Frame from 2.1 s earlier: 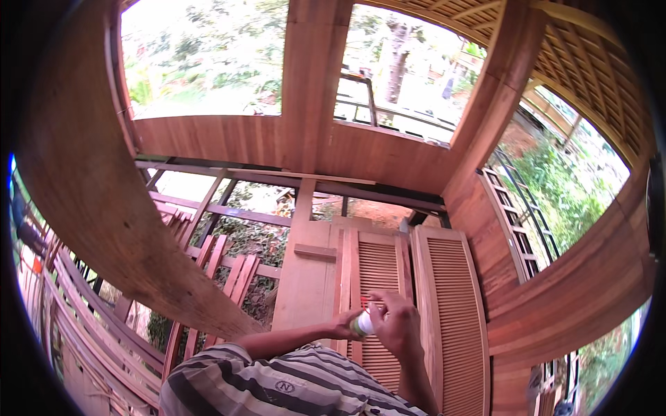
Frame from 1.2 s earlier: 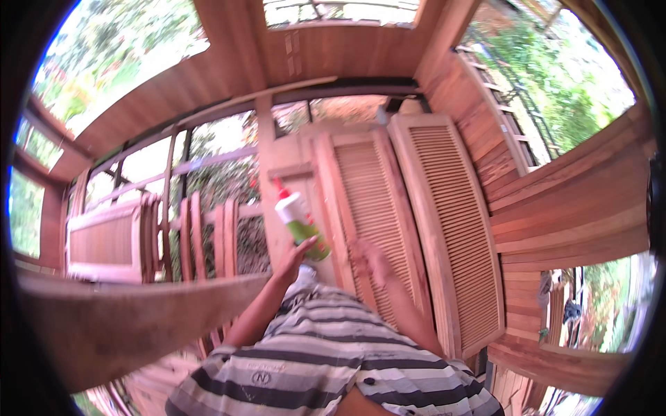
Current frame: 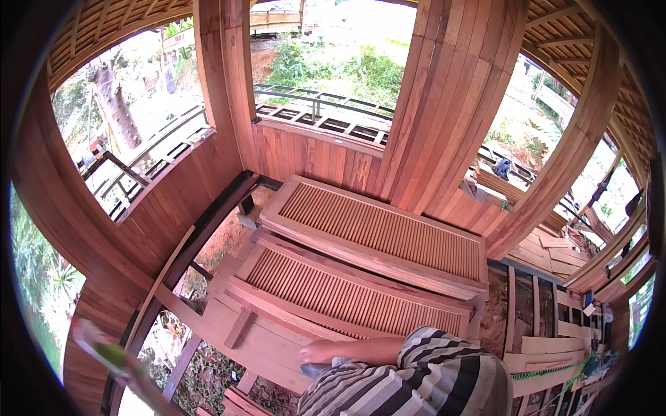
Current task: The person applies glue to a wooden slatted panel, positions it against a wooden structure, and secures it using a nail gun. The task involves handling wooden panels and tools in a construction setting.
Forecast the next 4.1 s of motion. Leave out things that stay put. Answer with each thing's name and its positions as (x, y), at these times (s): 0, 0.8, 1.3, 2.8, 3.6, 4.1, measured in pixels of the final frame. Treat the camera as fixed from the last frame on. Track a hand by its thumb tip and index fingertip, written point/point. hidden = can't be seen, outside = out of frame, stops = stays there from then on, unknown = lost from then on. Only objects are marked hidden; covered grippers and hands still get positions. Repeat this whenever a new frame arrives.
white glue bottle with green label and red nozzle: (107, 350) (132, 352) (279, 401) (204, 384) (178, 370) (155, 302)
left hand: (140, 357)/(133, 359) (146, 358)/(140, 359) (267, 394)/(264, 401) (206, 380)/(212, 386) (186, 367)/(183, 380) (166, 313)/(147, 310)
right hand: (305, 362)/(300, 354) (327, 327)/(326, 326) (355, 322)/(356, 321) (261, 285)/(262, 286) (245, 295)/(248, 297) (159, 311)/(154, 307)

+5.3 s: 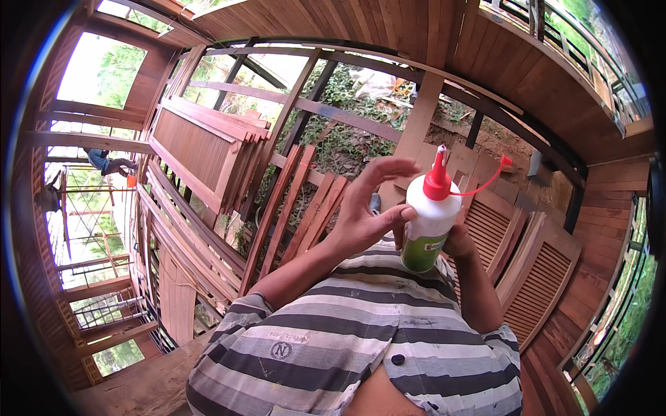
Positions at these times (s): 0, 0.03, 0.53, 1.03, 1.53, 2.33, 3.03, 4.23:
white glue bottle with green label and red nozzle: (429, 222) (430, 223) (435, 229) (415, 221) (436, 185) (459, 259) (461, 255) (463, 254)
left hand: (414, 214)/(411, 171) (418, 216)/(416, 170) (437, 270)/(432, 187) (401, 199)/(402, 146) (373, 185)/(373, 182) (349, 218)/(348, 217) (334, 238)/(333, 239) (341, 228)/(341, 229)
right hand: (458, 234)/(399, 214) (467, 228)/(399, 217) (451, 207)/(400, 206) (447, 214)/(394, 224) (436, 200)/(432, 194) (451, 266)/(458, 269) (451, 262)/(466, 264) (454, 260)/(467, 261)

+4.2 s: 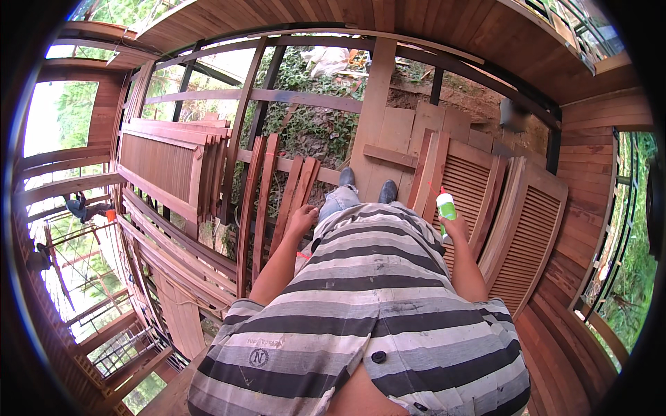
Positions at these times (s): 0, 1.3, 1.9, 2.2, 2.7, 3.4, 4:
white glue bottle with green label and red nozzle: (446, 211) (444, 205) (436, 192) (425, 182) (425, 168) (437, 156) (437, 152)
left hand: (315, 209)/(315, 210) (318, 204)/(316, 204) (359, 209)/(352, 198) (369, 238)/(356, 221) (372, 234)/(357, 221) stops
right hand: (438, 218)/(452, 218) (436, 213)/(451, 211) (428, 197)/(444, 199) (418, 186)/(435, 184) (418, 170)/(433, 170) (433, 163)/(443, 161) (435, 157)/(444, 156)

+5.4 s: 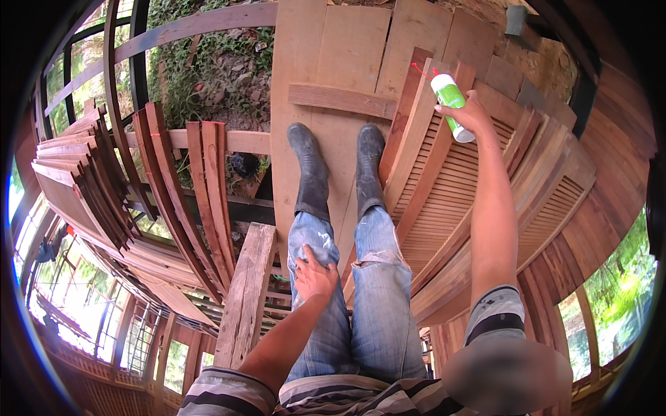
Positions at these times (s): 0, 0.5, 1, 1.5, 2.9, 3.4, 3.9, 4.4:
right hand: (439, 108)/(463, 98) (447, 108)/(464, 92) (452, 108)/(466, 94) (453, 106)/(465, 95) (452, 108)/(458, 85) (456, 110)/(457, 83) (455, 118)/(459, 81) (445, 114)/(460, 88)

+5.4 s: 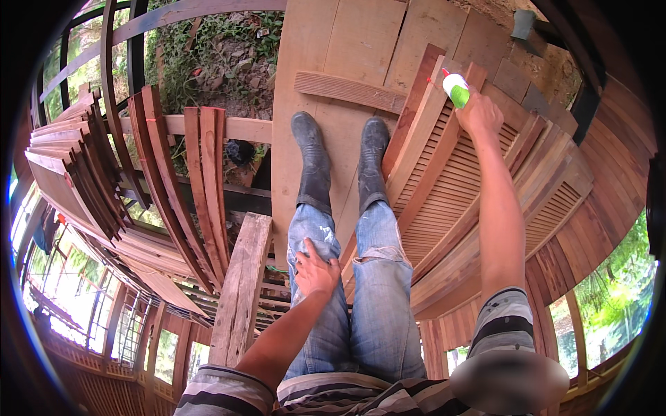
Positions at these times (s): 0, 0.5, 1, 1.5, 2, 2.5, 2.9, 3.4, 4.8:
white glue bottle with green label and red nozzle: (458, 93) (458, 91) (459, 88) (462, 84) (459, 87) (441, 135) (432, 136) (401, 147) (453, 113)
right hand: (466, 110)/(470, 93) (462, 105)/(472, 93) (466, 100)/(473, 93) (473, 87)/(478, 80) (461, 102)/(471, 84) (438, 122)/(460, 105) (417, 143)/(443, 138) (379, 156)/(399, 135) (442, 126)/(469, 102)

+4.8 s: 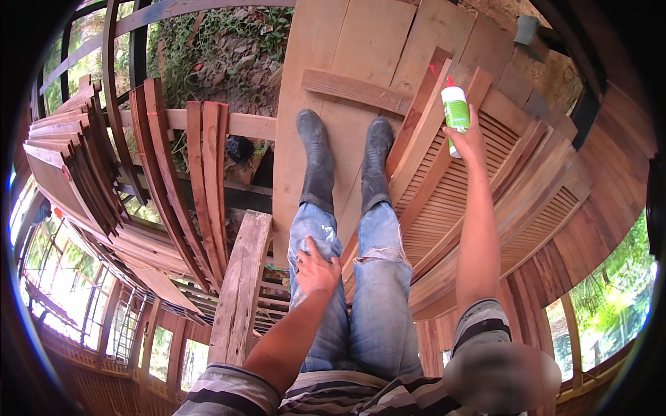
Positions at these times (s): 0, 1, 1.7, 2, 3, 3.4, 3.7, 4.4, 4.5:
white glue bottle with green label and red nozzle: (456, 115) (462, 107) (461, 106) (463, 105) (464, 103) (467, 101) (466, 102) (458, 112) (457, 112)
right hand: (445, 128)/(472, 105) (459, 119)/(473, 93) (459, 116)/(471, 92) (459, 116)/(472, 91) (462, 111)/(471, 89) (469, 104)/(474, 86) (464, 107)/(472, 85) (446, 128)/(472, 96) (447, 128)/(471, 96)

